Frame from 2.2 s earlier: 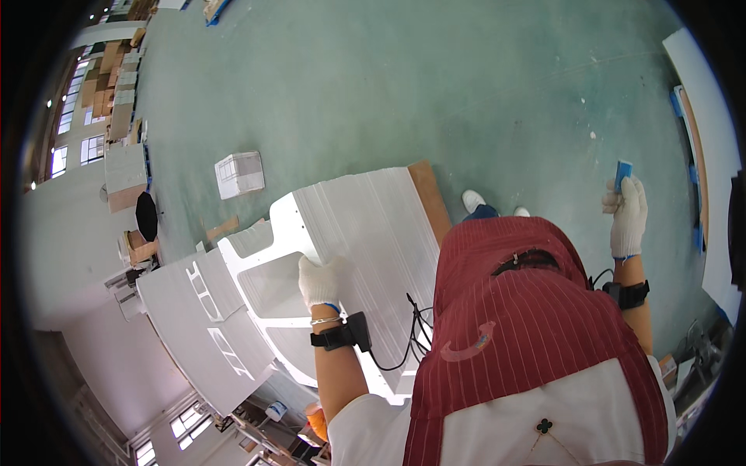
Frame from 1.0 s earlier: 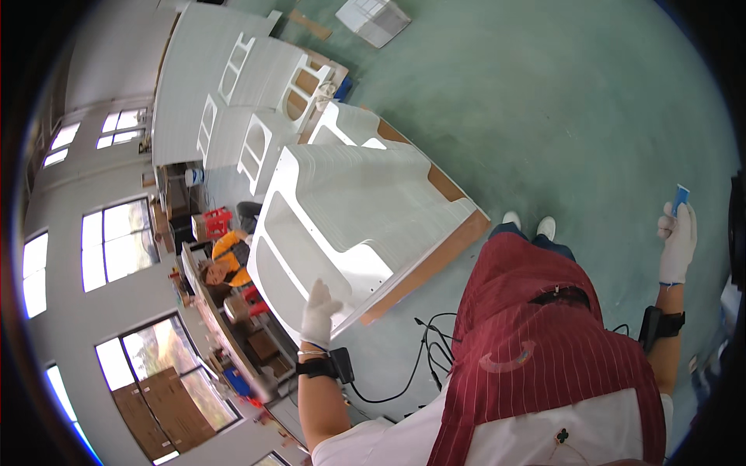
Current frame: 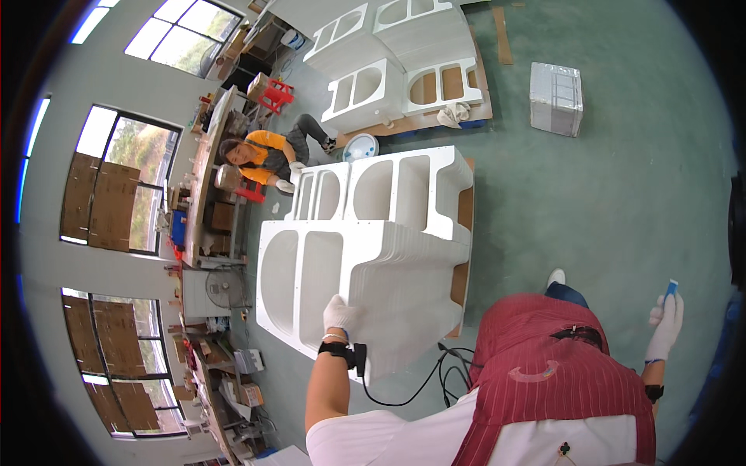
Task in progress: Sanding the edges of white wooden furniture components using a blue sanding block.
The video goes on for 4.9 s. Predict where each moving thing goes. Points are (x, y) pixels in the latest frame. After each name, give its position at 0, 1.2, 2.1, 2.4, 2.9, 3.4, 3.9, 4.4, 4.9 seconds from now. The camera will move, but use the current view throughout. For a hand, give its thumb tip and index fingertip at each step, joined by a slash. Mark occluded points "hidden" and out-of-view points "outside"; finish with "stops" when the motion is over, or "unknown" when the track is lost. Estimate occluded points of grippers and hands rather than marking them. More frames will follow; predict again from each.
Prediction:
blue sanding block: (671, 290) (503, 90) (452, 51) (449, 55) (446, 51) (444, 63) (432, 47) (456, 20) (480, 79)
left hand: (360, 307)/(348, 306) (350, 287)/(332, 286) (363, 244)/(345, 267) (358, 239)/(342, 260) (356, 240)/(340, 262) (358, 243)/(340, 263) (353, 245)/(328, 262) (445, 91)/(442, 101) (478, 98)/(485, 96)
right hand: (671, 298)/(670, 290) (509, 91)/(508, 93) (457, 51)/(458, 55) (454, 55)/(454, 59) (451, 51)/(451, 55) (449, 63)/(451, 67) (436, 48)/(437, 51) (459, 20)/(462, 21) (482, 79)/(486, 80)

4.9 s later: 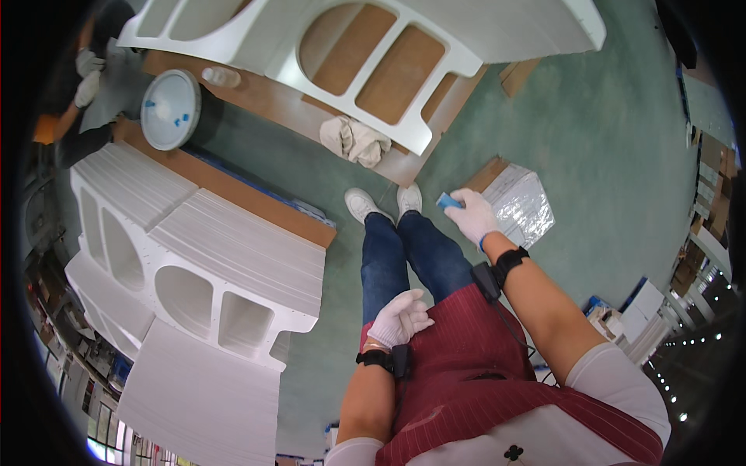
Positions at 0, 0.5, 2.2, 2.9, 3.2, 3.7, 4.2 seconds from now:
blue sanding block: (448, 203) (402, 156) stops
white work glove: hidden hidden hidden (672, 82) (614, 38) (571, 1) outside
left hand: (405, 296)/(419, 292) (350, 291)/(384, 280) (528, 148)/(516, 146) (610, 19)/(599, 34) outside (525, 45)/(499, 37) (451, 346)/(450, 340)
right hand: (450, 209)/(454, 199) (403, 165)/(411, 155) outside/(581, 12) (661, 36)/(630, 19) (677, 105)/(658, 96) (567, 29)/(551, 3) (527, 30)/(509, 20)

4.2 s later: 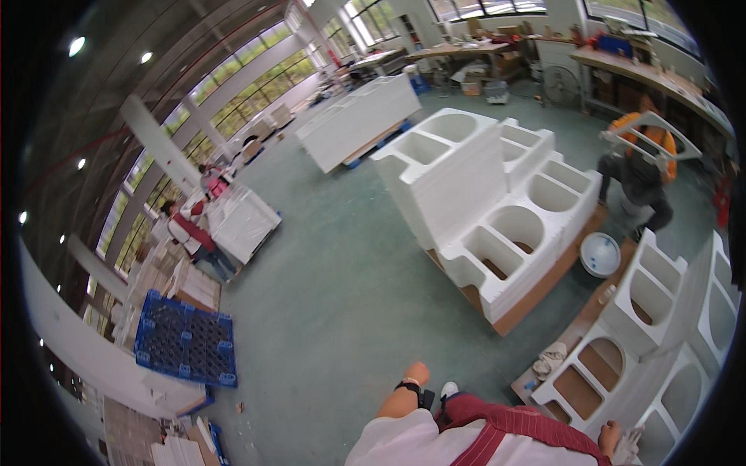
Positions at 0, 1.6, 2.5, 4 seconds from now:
left hand: (425, 371)/(424, 373) (331, 339)/(333, 340) (320, 230)/(321, 231) (433, 129)/(434, 133)
right hand: (606, 427)/(609, 421) (375, 228)/(378, 230) (360, 178)/(363, 180) (467, 133)/(467, 136)

